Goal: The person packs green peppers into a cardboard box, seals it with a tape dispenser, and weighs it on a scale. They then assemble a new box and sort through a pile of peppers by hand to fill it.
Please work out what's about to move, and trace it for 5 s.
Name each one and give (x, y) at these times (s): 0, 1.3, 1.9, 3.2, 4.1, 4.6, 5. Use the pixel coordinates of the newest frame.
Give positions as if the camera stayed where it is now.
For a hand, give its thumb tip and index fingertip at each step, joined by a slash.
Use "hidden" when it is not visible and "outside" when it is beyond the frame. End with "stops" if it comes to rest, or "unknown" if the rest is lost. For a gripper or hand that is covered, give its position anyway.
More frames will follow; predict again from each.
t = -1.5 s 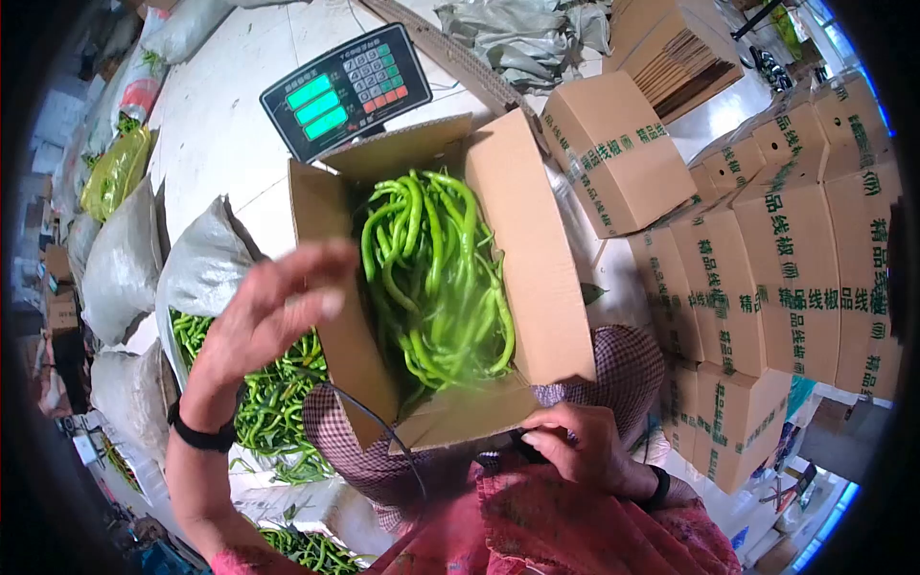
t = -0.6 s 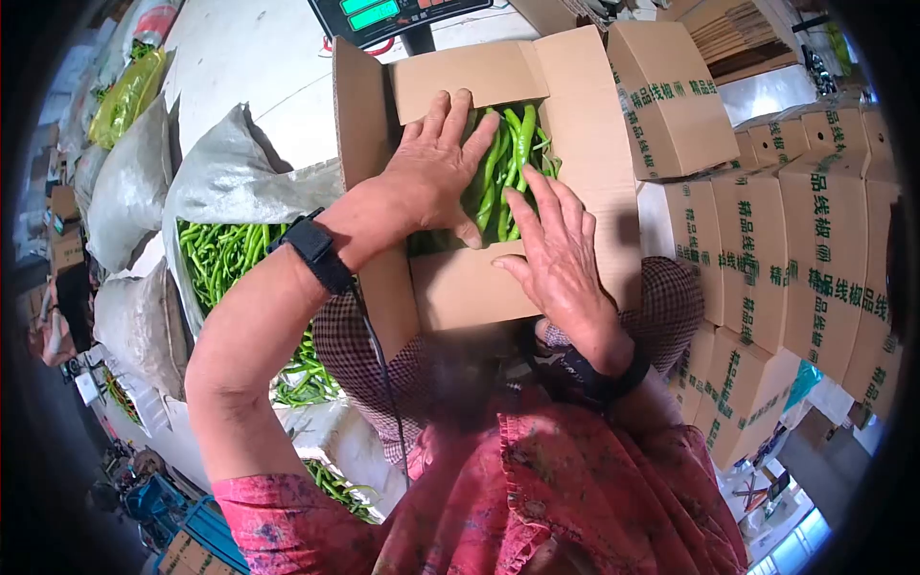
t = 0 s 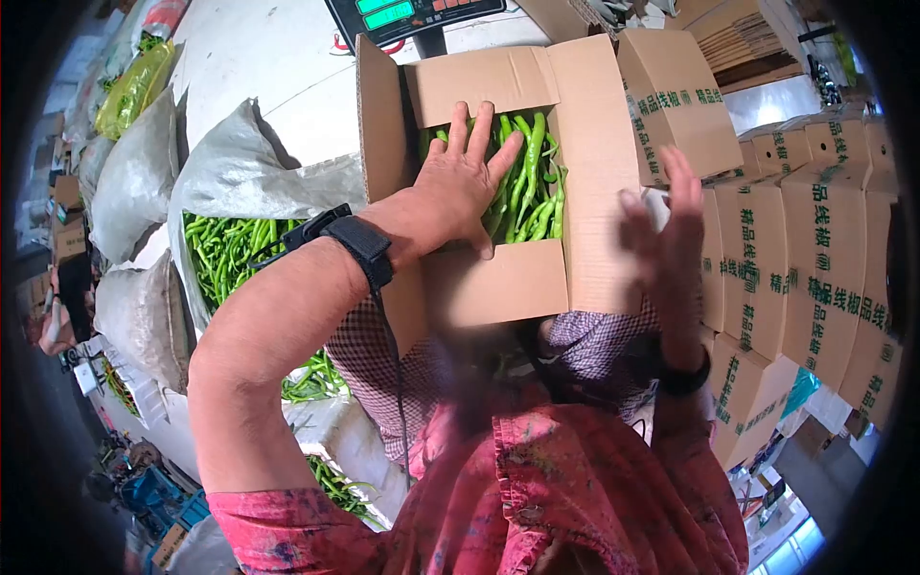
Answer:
handful of green peppers: (515, 151) (502, 142) (512, 157) (476, 185) (463, 175) hidden hidden
left hand: (478, 249)/(514, 134) (502, 186)/(487, 162) (466, 177)/(486, 143) (465, 236)/(478, 213) (430, 70)/(451, 12) (465, 128)/(481, 82) (480, 171)/(485, 95)
right hand: (623, 199)/(662, 153) (558, 175)/(538, 155) (541, 226)/(524, 213) (516, 208)/(509, 193) (516, 250)/(501, 236) (523, 188)/(506, 168) (554, 364)/(516, 294)

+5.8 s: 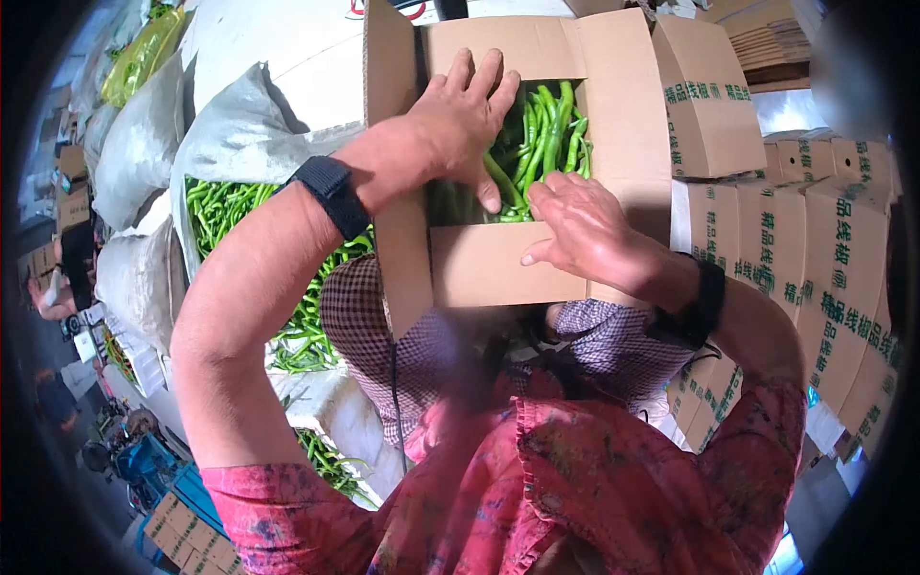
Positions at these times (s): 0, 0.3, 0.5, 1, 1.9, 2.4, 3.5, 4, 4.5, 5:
cardboard box: (510, 165) (510, 163) (509, 159) (506, 158) (487, 160) (507, 167) (507, 179) (499, 164) (498, 159) (503, 157)
yellow tape dispenser: hidden hidden hidden hidden hidden hidden hidden (675, 268) (642, 279) (648, 242)
left hand: (487, 206)/(515, 76) (486, 219)/(523, 97) (484, 210)/(524, 98) (481, 217)/(552, 115) (474, 179)/(494, 91) (497, 80)/(487, 9) (540, 83)/(512, 16) (538, 91)/(528, 37) (534, 85)/(542, 47) (540, 92)/(549, 55)
right hand: (535, 256)/(542, 204) (536, 250)/(537, 192) (543, 238)/(537, 172) (535, 251)/(522, 198) (542, 176)/(565, 173) (538, 184)/(548, 172) (542, 195)/(557, 173) (634, 152)/(630, 152) (673, 283)/(676, 268) (666, 254)/(670, 236)

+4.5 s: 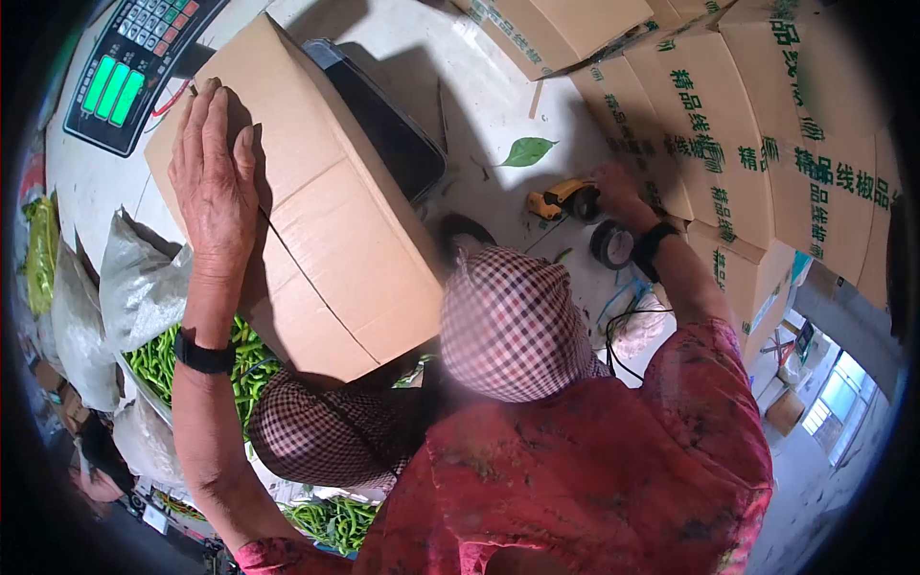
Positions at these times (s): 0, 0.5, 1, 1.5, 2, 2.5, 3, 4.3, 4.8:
cardboard box: (295, 208) (301, 203) (308, 201) (297, 210) (298, 210) (298, 210) (298, 210) (293, 217) (295, 236)
yellow tape dispenser: (565, 201) (543, 168) (338, 42) (176, 186) (197, 238) (239, 232) (278, 207) (261, 239) (261, 233)
left hand: (247, 131)/(225, 87) (246, 143)/(220, 100) (264, 226)/(229, 181) (212, 270)/(204, 234) (113, 304)/(158, 307) (158, 322)/(174, 332) (235, 244)/(248, 251) (261, 54)/(283, 15) unknown
right hand: (600, 192)/(596, 174) (567, 176)/(561, 153) (339, 129)/(321, 80) (198, 270)/(179, 168) (232, 286)/(156, 238) (268, 282)/(190, 231) (267, 261)/(209, 208) (278, 241)/(211, 203) unknown

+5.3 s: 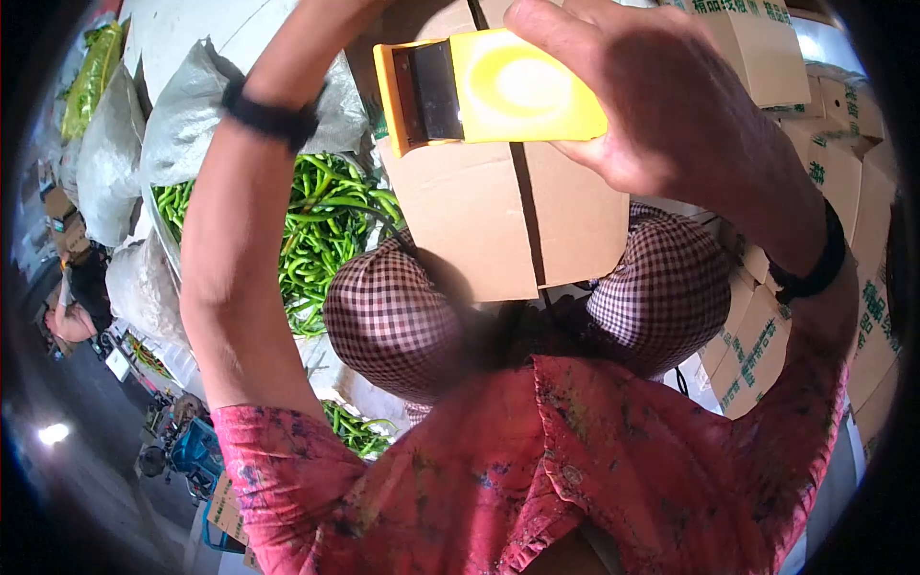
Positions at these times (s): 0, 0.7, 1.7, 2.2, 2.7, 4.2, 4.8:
cardboard box: (506, 144) (509, 162) (509, 162) (489, 138) (492, 158) (504, 147) (492, 98)
yellow tape dispenser: (486, 91) (490, 96) (471, 97) (480, 98) (464, 122) (505, 99) (700, 92)
left hand: outside (454, 260)/(475, 220) (420, 241)/(481, 198) outside outside outside outside
right hand: (579, 138)/(549, 45) (554, 115)/(540, 33) (547, 127)/(522, 38) (566, 92)/(577, 67) (542, 100)/(543, 74) (575, 133)/(559, 52) (719, 120)/(723, 61)

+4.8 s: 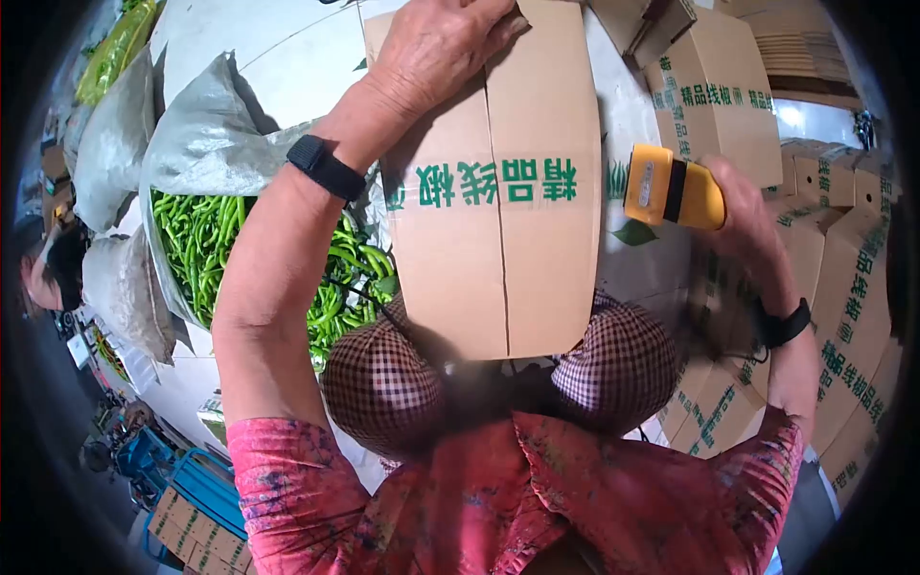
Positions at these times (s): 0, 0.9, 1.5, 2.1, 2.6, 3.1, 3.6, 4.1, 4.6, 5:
cardboard box: (493, 187) (507, 189) (433, 175) (448, 168) (511, 184) (446, 171) (412, 161) (410, 160) (493, 180) (560, 198)
yellow tape dispenser: (673, 191) (638, 219) (377, 163) (586, 195) (647, 210) (421, 164) (618, 215) (570, 197) (635, 215) (756, 128)
left hand: (517, 24)/(495, 17) (432, 146)/(457, 153) (334, 121)/(347, 101) (341, 118)/(358, 122) (405, 122)/(436, 135) (370, 81)/(377, 70) (330, 91)/(336, 98) (334, 90)/(351, 102) (470, 140)/(440, 42) (587, 248)/(630, 209)
right hand: (687, 215)/(697, 165) (640, 262)/(662, 191) (425, 194)/(434, 130) (587, 229)/(604, 184) (650, 257)/(682, 192) (482, 223)/(500, 131) (612, 240)/(637, 209) (585, 225)/(600, 195) (627, 220)/(637, 204) (760, 126)/(732, 105)

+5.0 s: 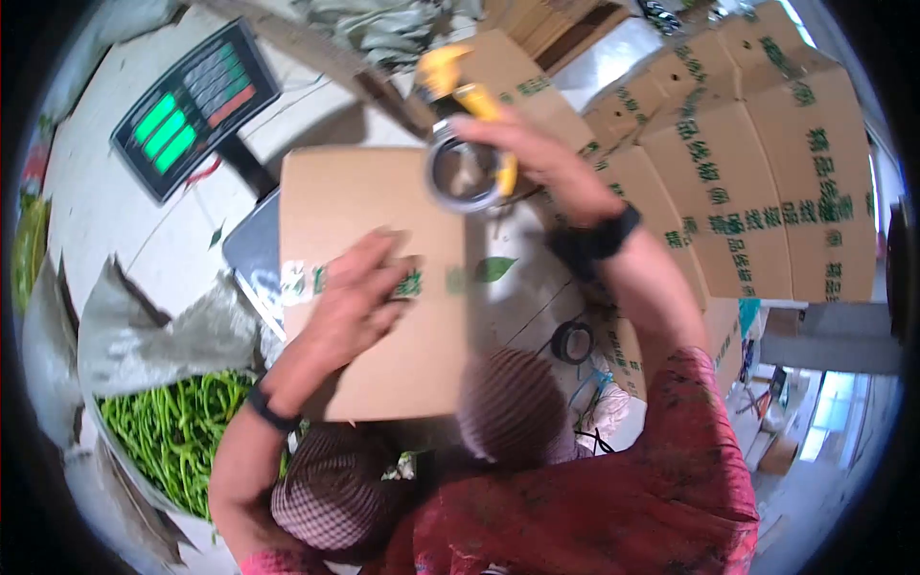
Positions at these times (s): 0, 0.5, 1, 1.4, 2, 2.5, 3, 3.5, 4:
cardboard box: (377, 280) (344, 293) (320, 273) (336, 306) (330, 301) (298, 325) (281, 326) (271, 327) (269, 335)
yellow tape dispenser: (463, 126) (390, 151) (494, 209) (528, 274) (488, 273) (334, 313) (297, 271) (290, 308) (288, 341)
left hand: (399, 307)/(410, 258) (284, 384)/(302, 377) (178, 306)/(195, 291) (208, 272)/(202, 260) (263, 251)/(236, 257) (179, 255)/(186, 240) (194, 338)/(200, 295) (235, 351)/(205, 319) (215, 338)/(206, 330)
right hand: (453, 124)/(442, 124) (378, 154)/(390, 164) (514, 194)/(469, 189) (541, 283)/(516, 275) (492, 275)/(473, 250) (337, 333)/(327, 291) (286, 259)/(289, 257) (298, 336)/(285, 287) (284, 358)/(276, 312)

